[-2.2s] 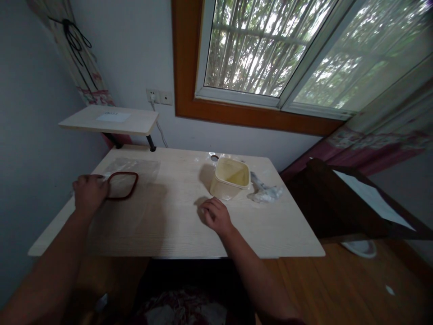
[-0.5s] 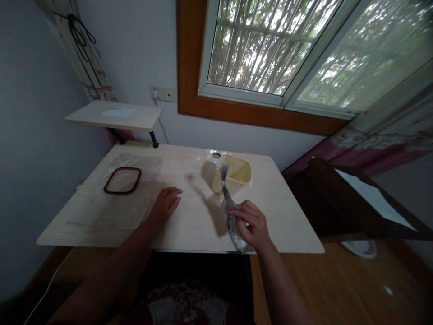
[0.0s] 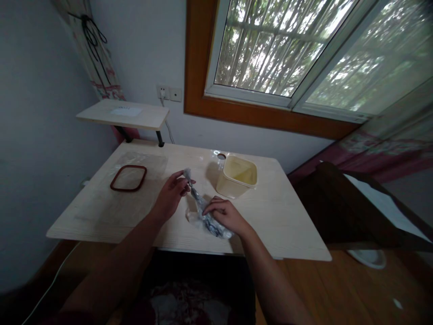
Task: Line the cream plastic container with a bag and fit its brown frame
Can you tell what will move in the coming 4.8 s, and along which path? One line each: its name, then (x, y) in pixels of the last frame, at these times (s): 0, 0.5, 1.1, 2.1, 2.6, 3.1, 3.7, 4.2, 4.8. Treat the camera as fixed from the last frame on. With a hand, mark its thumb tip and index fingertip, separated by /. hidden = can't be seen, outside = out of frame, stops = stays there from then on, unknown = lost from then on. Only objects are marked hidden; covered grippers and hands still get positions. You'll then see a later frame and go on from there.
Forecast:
clear plastic bag with blue print: (205, 213) (203, 197) (203, 191) (201, 194) (202, 195) (204, 198) (201, 198) (200, 200) (205, 202)
left hand: (187, 181)/(187, 173) (189, 177)/(188, 173) (194, 179)/(188, 182) (195, 186)/(193, 183) (195, 186)/(195, 184) (196, 188)/(196, 187) stops
right hand: (211, 211)/(203, 216) (213, 205)/(206, 205) (199, 190)/(196, 183) (199, 186)/(200, 185) (199, 187)/(201, 186) (200, 189)/(202, 188) (198, 190)/(195, 187) (199, 192)/(196, 190) (200, 192)/(199, 190)

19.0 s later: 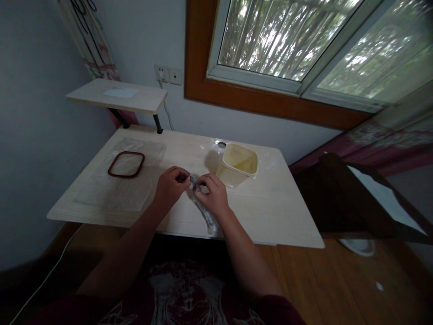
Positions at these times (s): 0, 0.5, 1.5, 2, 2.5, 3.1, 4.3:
clear plastic bag with blue print: (202, 205) (203, 203) (194, 190) (195, 190) (196, 187) (196, 186) (192, 185)
left hand: (189, 178)/(190, 178) (190, 177)/(190, 177) (189, 177)/(186, 168) (171, 164)/(169, 166) (167, 168)/(165, 160) (169, 167)/(165, 170) (179, 166)/(180, 169)
right hand: (198, 186)/(196, 184) (198, 178)/(200, 176) (196, 183)/(195, 184) (200, 181)/(199, 183) (201, 182)/(201, 179) (202, 183)/(202, 181) (205, 181)/(206, 182)

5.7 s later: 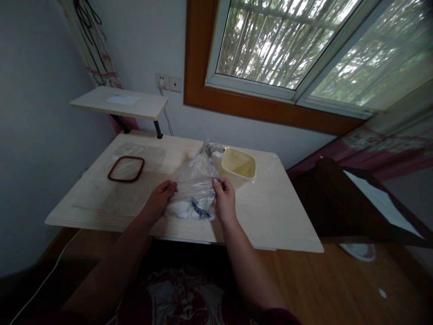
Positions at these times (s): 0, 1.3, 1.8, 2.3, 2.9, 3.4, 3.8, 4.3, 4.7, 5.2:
clear plastic bag with blue print: (196, 185) (195, 198) (193, 184) (189, 185) (190, 182) (193, 175) (204, 174) (243, 190) (277, 197) (290, 190)
cream plastic container: (237, 168) (237, 168) (237, 168) (237, 168) (237, 168) (237, 168) (237, 168) (237, 168) (238, 171) (219, 172)
left hand: (177, 184)/(175, 192) (198, 185)/(193, 185) (187, 167)/(180, 174) (173, 160)/(169, 167) (170, 158)/(171, 164) (176, 167)/(174, 167) (187, 170)/(185, 174) (205, 170)/(210, 170) (224, 174)/(228, 169) (206, 178)/(207, 177)
right hand: (215, 180)/(214, 181) (203, 181)/(207, 180) (210, 181)/(216, 173) (212, 180)/(215, 178) (221, 175)/(220, 177) (222, 179)/(221, 182) (197, 192)/(201, 180) (237, 197)/(239, 193) (274, 200)/(280, 196) (286, 191)/(296, 183)

